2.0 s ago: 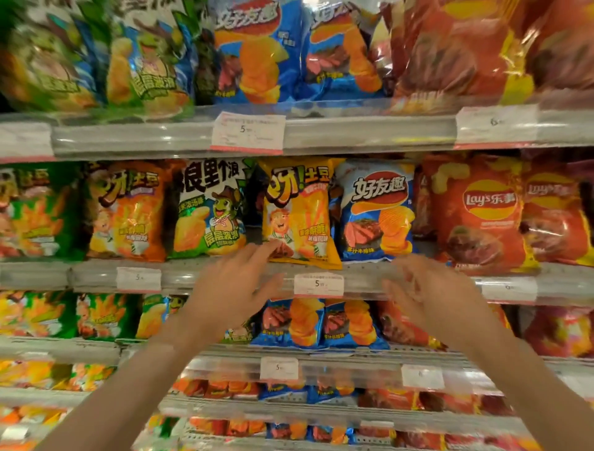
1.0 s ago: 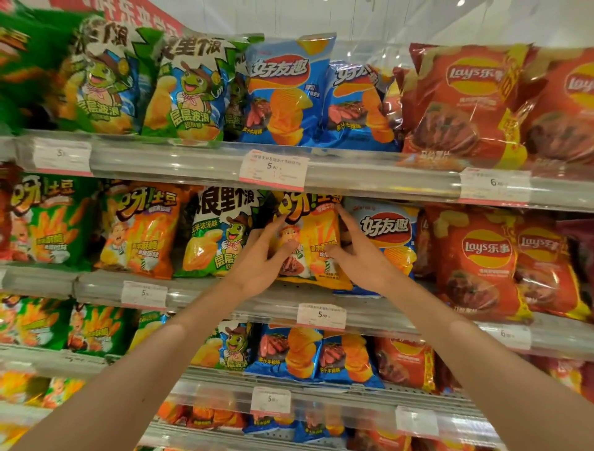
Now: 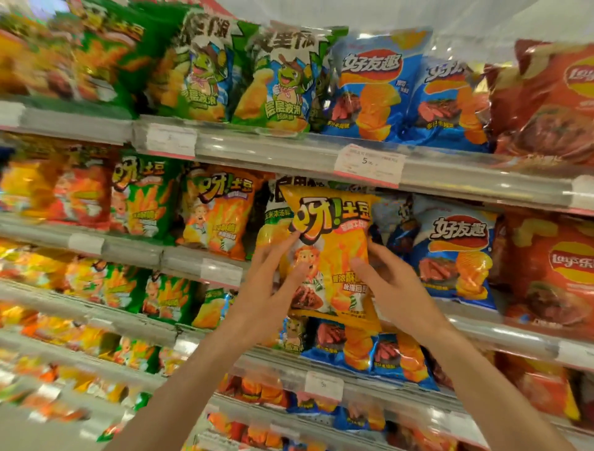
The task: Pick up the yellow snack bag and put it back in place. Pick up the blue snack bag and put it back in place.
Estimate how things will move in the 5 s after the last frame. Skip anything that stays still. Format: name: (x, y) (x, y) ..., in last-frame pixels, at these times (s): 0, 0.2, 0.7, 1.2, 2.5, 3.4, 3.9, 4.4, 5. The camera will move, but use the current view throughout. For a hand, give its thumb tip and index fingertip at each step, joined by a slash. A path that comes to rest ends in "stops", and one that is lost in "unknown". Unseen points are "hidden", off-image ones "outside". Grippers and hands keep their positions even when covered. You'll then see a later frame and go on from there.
yellow snack bag: (330, 256) (234, 252) (27, 232) outside outside outside outside outside outside
left hand: (306, 262)/(300, 227) (205, 258)/(205, 221) outside outside outside outside outside outside outside
right hand: (355, 259)/(348, 243) (259, 253)/(265, 238) (61, 234)/(70, 221) outside outside outside outside outside outside

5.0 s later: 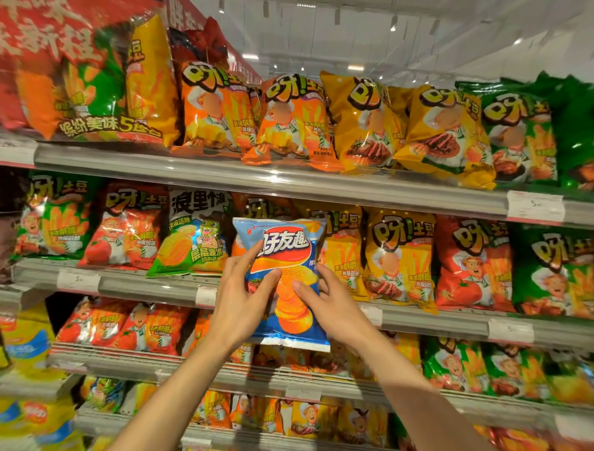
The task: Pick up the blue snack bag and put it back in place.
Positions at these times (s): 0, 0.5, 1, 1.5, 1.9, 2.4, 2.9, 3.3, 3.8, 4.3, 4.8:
blue snack bag: (283, 282) (354, 349) (571, 439) outside outside outside outside outside outside outside outside
left hand: (277, 269)/(264, 238) (328, 343)/(323, 328) (546, 422)/(526, 407) outside outside outside outside outside outside outside outside
right hand: (290, 280)/(308, 261) (379, 354)/(379, 330) outside/(586, 432) outside outside outside outside outside outside outside outside

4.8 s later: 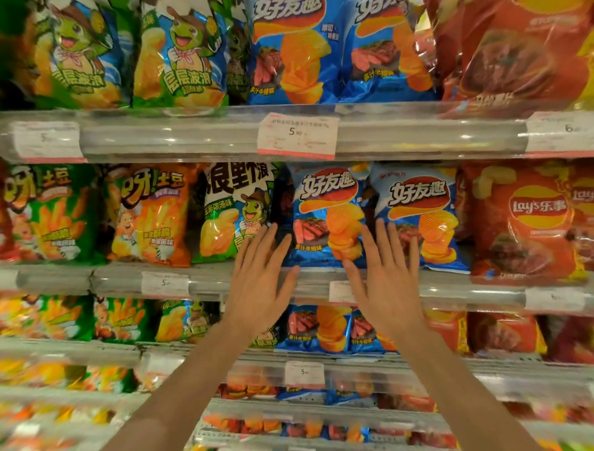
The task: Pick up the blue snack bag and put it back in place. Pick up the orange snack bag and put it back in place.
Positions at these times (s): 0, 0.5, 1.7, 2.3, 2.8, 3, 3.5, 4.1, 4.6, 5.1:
orange snack bag: (150, 214) (150, 214) (150, 214) (153, 215) (132, 216) (123, 233) (69, 278) outside outside outside
left hand: (295, 267)/(287, 237) (197, 324)/(198, 288) (68, 220)/(67, 182) (126, 215)/(122, 183) (94, 204)/(101, 181) (83, 236)/(91, 213) (14, 289)/(34, 258) outside outside outside
right hand: (348, 261)/(366, 229) (248, 344)/(280, 307) (136, 231)/(170, 211) (152, 215)/(184, 195) (133, 205)/(148, 199) (125, 238)/(144, 226) (63, 295)/(96, 270) outside outside outside

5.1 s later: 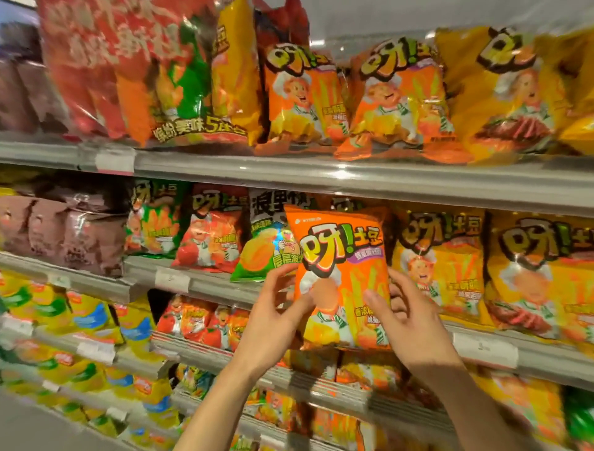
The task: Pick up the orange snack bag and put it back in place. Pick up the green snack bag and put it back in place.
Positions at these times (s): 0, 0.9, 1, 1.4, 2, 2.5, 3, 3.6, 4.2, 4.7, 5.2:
orange snack bag: (340, 279) (234, 252) (225, 247) (198, 243) (169, 246) (255, 241) (281, 235) (281, 237) (278, 235) (278, 235) hidden
green and white snack bag: (269, 236) (269, 236) (269, 236) (271, 235) (250, 232) (332, 265) (350, 267) (352, 269) (340, 330) outside outside
left hand: (313, 294)/(302, 266) (208, 257)/(201, 230) (197, 250)/(188, 225) (169, 244)/(162, 222) (130, 247)/(123, 222) (224, 235)/(217, 212) (254, 225)/(244, 208) (269, 246)/(267, 230) (323, 319)/(318, 289) (564, 444)/(523, 384) outside
right hand: (368, 295)/(374, 267) (263, 251)/(295, 231) (270, 239)/(304, 223) (269, 238)/(308, 224) (264, 224)/(293, 217) (353, 266)/(384, 251) (373, 271)/(408, 256) (375, 276)/(405, 265) (362, 344)/(376, 337) outside outside

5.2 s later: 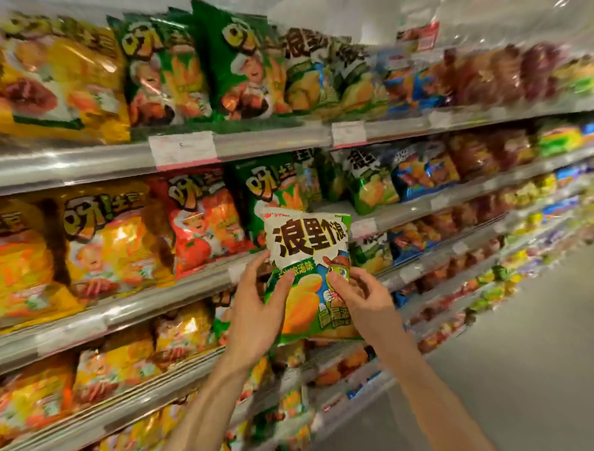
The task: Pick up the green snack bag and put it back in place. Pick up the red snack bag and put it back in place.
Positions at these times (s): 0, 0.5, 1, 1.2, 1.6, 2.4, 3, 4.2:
green and white snack bag: (310, 276) (377, 220) (366, 198) (358, 192) (336, 188) (338, 190) (335, 189) (331, 189)
left hand: (292, 268)/(275, 249) (371, 212)/(352, 200) (367, 187)/(344, 177) (363, 181)/(341, 163) (334, 178)/(320, 159) (348, 187)/(325, 169) (345, 185)/(322, 169) (378, 244)/(356, 233)
right hand: (328, 274)/(332, 274) (399, 211)/(397, 212) (385, 184)/(379, 188) (375, 178)/(371, 181) (349, 172)/(345, 172) (364, 190)/(369, 168) (372, 188)/(378, 167) (400, 243)/(390, 224)

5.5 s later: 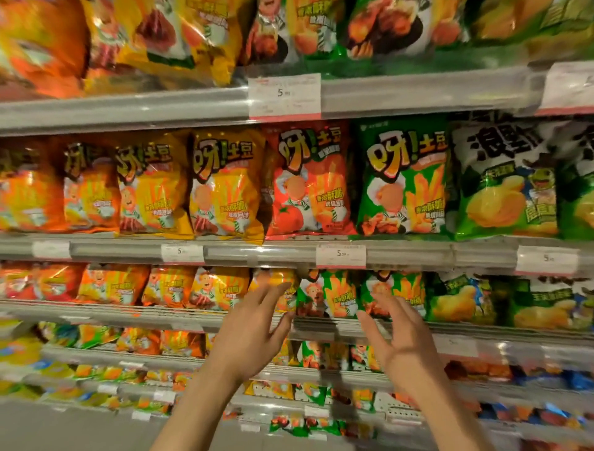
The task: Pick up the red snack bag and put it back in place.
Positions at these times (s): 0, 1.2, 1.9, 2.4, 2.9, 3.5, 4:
red snack bag: (310, 181) (308, 182) (279, 232) (216, 278) (47, 256) outside outside
left hand: (295, 310)/(290, 279) (287, 164)/(275, 136) (247, 245)/(253, 183) (178, 283)/(178, 244) outside outside outside
right hand: (361, 315)/(369, 293) (319, 169)/(346, 133) (284, 246)/(314, 193) (210, 296)/(244, 245) (41, 269)/(61, 215) outside outside

